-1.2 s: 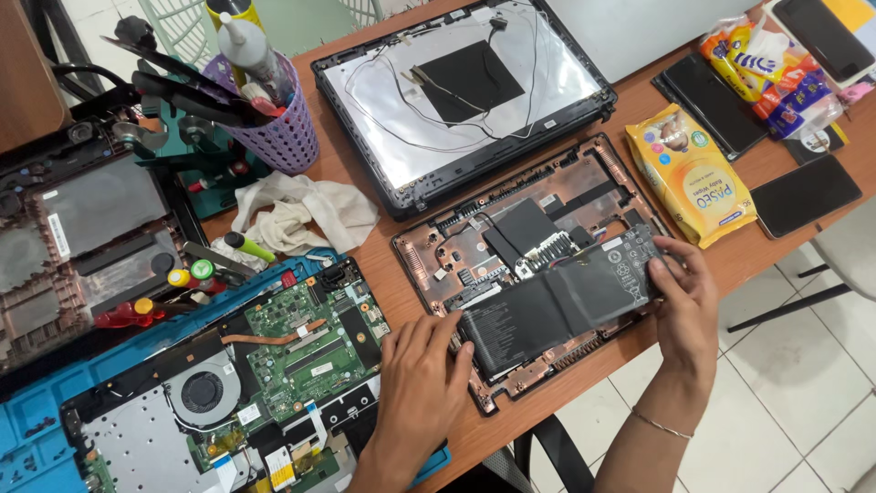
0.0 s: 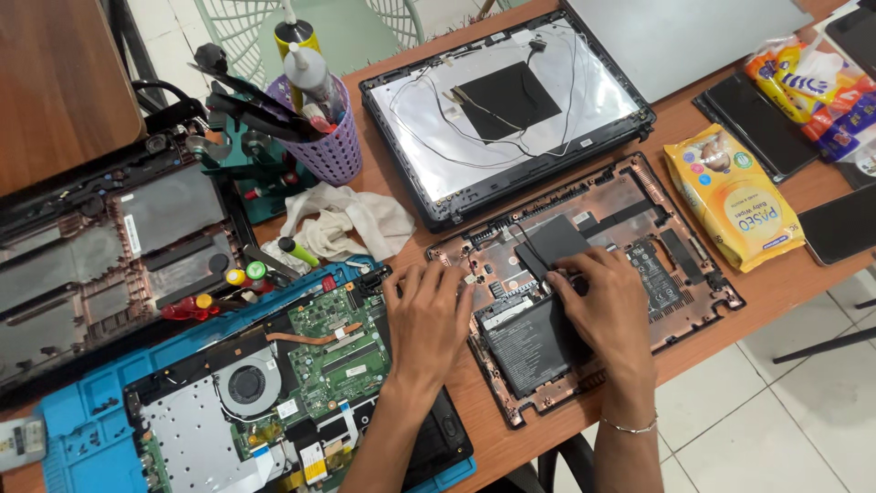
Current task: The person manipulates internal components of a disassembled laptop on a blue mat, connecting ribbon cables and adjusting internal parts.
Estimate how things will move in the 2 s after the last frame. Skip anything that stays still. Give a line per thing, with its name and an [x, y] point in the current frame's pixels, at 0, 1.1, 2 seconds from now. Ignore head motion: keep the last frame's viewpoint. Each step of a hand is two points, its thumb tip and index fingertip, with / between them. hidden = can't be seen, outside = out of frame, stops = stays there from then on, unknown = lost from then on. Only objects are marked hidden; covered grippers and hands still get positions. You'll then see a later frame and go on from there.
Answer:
black laptop battery: [578, 315] [530, 329] [530, 329]
left hand: [471, 291]/[460, 273] [202, 438]/[194, 425] [140, 425]/[132, 410]
right hand: [549, 277]/[560, 266] [325, 390]/[328, 376] [257, 419]/[248, 404]

